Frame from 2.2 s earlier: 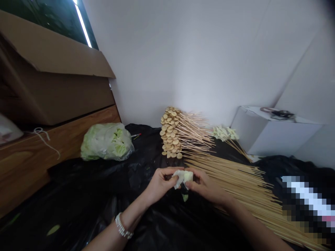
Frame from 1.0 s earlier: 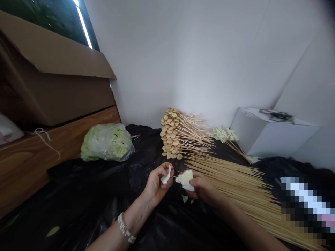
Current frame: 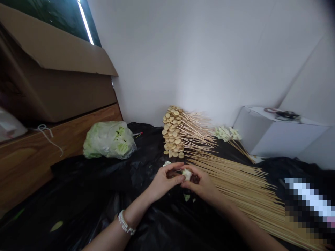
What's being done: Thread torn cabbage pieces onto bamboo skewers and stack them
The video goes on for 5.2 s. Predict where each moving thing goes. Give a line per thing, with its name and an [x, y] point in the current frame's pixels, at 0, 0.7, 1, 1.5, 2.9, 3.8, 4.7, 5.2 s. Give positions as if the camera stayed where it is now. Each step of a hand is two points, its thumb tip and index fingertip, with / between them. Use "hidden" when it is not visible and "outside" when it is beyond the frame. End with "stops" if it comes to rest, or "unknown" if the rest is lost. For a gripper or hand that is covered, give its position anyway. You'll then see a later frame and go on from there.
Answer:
left hand: [185, 178]/[185, 165] [182, 174]/[187, 166] [185, 175]/[185, 166] [181, 175]/[180, 172] [185, 179]/[185, 171] [179, 168]/[181, 169] [183, 179]/[185, 162] [186, 177]/[184, 172]
right hand: [181, 184]/[180, 170] [181, 182]/[180, 170] [181, 183]/[181, 170] [180, 183]/[182, 172] [180, 185]/[181, 173] [186, 176]/[183, 177] [185, 179]/[184, 163] [183, 180]/[181, 164]

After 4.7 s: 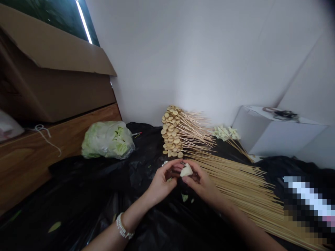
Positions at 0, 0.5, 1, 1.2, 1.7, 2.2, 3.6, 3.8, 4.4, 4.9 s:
pale cabbage chunk: [186, 171] [185, 173] [186, 177] [184, 179] [183, 176] [183, 172] [178, 174] [180, 177] [179, 183] [180, 182]
left hand: [181, 179]/[183, 162] [184, 176]/[183, 172] [183, 173]/[184, 173] [186, 177]/[183, 175] [182, 171]/[183, 171] [181, 170]/[181, 174] [180, 173]/[182, 176] [181, 174]/[182, 182] [182, 173]/[178, 186] [180, 169]/[179, 181]
right hand: [183, 179]/[182, 163] [182, 179]/[180, 164] [187, 175]/[180, 169] [186, 175]/[177, 170] [184, 177]/[180, 165] [186, 174]/[182, 172] [182, 178]/[180, 183] [180, 180]/[183, 186] stops

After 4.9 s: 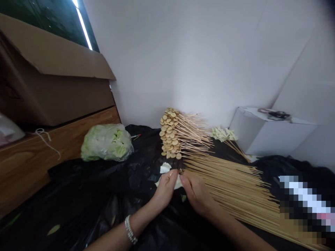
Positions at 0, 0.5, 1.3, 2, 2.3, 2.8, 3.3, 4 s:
pale cabbage chunk: [178, 182] [181, 187] [168, 174] [177, 173] stops
left hand: [178, 169]/[177, 181] [181, 177]/[177, 191] [171, 163]/[171, 181] [182, 177]/[175, 171] [184, 183]/[181, 169] [182, 176]/[181, 170] [177, 170]/[177, 168] [179, 172]/[175, 170]
right hand: [180, 178]/[182, 188] [183, 173]/[181, 190] [193, 163]/[200, 190] [184, 172]/[179, 166] [178, 180]/[175, 173] [180, 179]/[180, 171] [184, 172]/[182, 170] [186, 172]/[183, 168]

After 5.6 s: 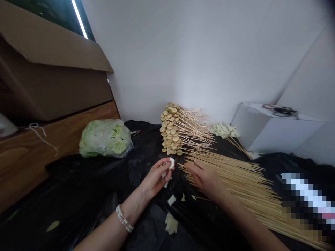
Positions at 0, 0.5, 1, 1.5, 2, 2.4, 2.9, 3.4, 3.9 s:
bamboo skewer: hidden [183, 167] [182, 169] [181, 168] [182, 169] [182, 171] [183, 173] [183, 174] [181, 171]
left hand: [171, 164]/[170, 160] [174, 165]/[171, 161] [176, 167]/[173, 164] [173, 162]/[170, 161] [172, 163]/[169, 162] [173, 164]/[170, 163] [175, 165]/[172, 165] [180, 170]/[176, 170] [176, 166]/[171, 166]
right hand: [191, 171]/[184, 166] [191, 172]/[183, 167] [188, 174]/[183, 176] [187, 173]/[184, 173] [189, 174]/[188, 180] [189, 176]/[188, 183] [189, 176]/[189, 185] [186, 176]/[186, 185] [184, 174]/[184, 183]

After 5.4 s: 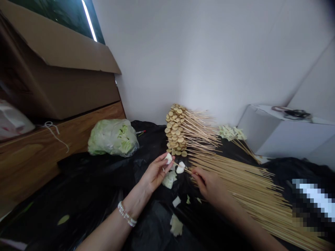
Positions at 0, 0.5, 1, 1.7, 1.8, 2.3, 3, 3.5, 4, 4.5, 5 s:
small white cabbage piece: [169, 158] [167, 155] [167, 158] [168, 158] [169, 159] [167, 157] [171, 159] [171, 159] [173, 160] stops
left hand: [169, 161]/[168, 154] [167, 158]/[166, 152] [166, 157]/[165, 153] [168, 158]/[167, 154] [168, 157]/[167, 153] [167, 157]/[165, 151] [171, 158]/[170, 154] [170, 159]/[168, 158] [173, 159]/[170, 159] [175, 160]/[172, 160] [175, 160]/[172, 161]

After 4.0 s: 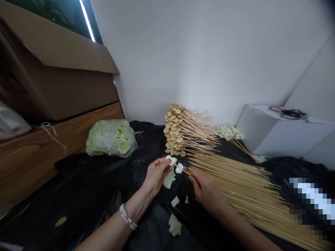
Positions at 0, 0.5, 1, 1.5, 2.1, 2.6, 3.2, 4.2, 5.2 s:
left hand: [172, 160]/[169, 160] [173, 160]/[170, 160] [174, 161]/[171, 161] [175, 161]/[171, 162] [179, 164]/[176, 164] [179, 166]/[176, 166] [169, 155]/[171, 162] [169, 156]/[176, 161] [170, 157]/[179, 162]
right hand: [191, 177]/[191, 184] [191, 177]/[191, 185] [191, 177]/[191, 185] [190, 177]/[191, 185] [188, 175]/[187, 180] [189, 176]/[188, 185] [188, 174]/[188, 185] [188, 178]/[184, 183] [188, 178]/[184, 183]

